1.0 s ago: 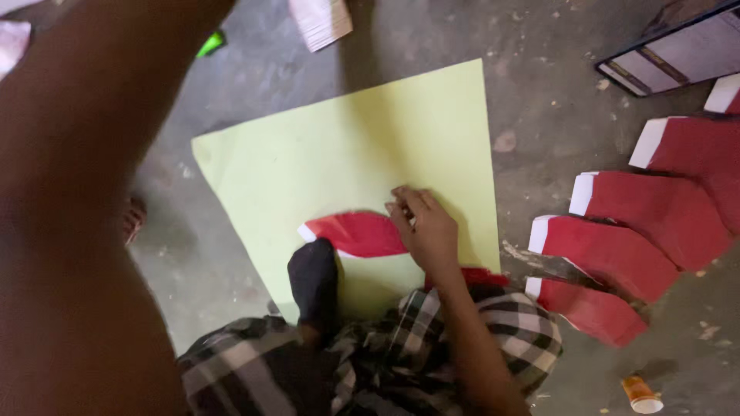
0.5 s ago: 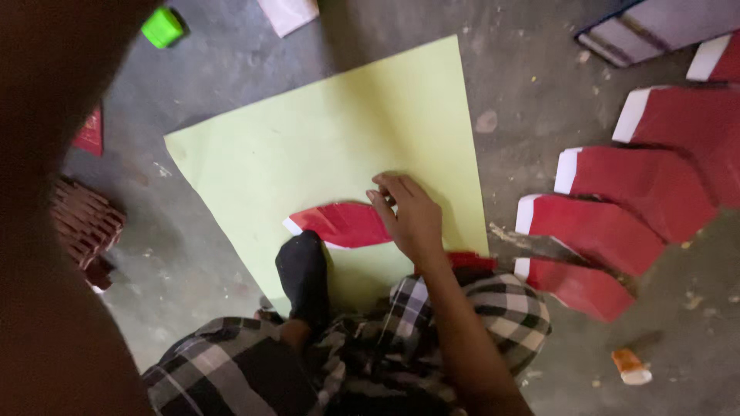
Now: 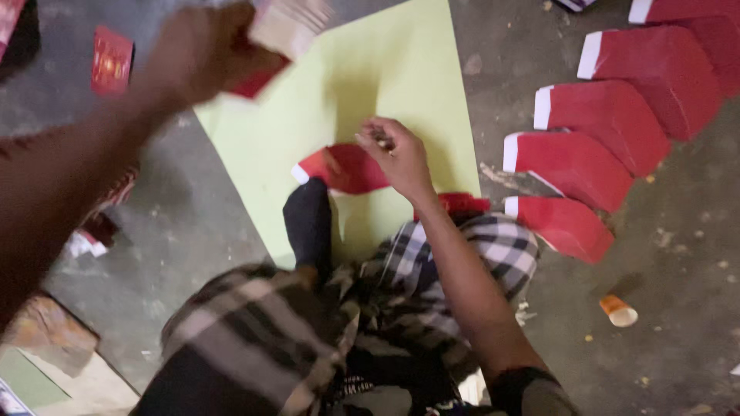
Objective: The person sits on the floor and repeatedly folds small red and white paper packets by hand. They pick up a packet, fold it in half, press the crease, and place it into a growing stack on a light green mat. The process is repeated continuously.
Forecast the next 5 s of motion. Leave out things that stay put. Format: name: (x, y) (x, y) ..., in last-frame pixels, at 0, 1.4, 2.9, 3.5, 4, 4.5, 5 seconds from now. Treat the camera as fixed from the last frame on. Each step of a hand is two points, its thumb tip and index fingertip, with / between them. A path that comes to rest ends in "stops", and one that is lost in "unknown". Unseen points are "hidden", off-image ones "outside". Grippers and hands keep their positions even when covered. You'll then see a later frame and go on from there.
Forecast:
stack of red and white paper packets: (275, 42) (330, 158) (319, 133) (328, 140) (341, 149) (349, 147) (345, 141)
left hand: (283, 85)/(261, 60) (305, 174)/(315, 164) (262, 230)/(276, 200) (270, 213)/(280, 187) (282, 201)/(285, 172) (303, 183)/(303, 163) (308, 157)/(306, 126)
right hand: (360, 141)/(365, 121) (325, 171)/(327, 167) (279, 224)/(293, 213) (304, 193)/(312, 188) (334, 162)/(338, 177) (339, 157)/(345, 161) (336, 158)/(341, 159)

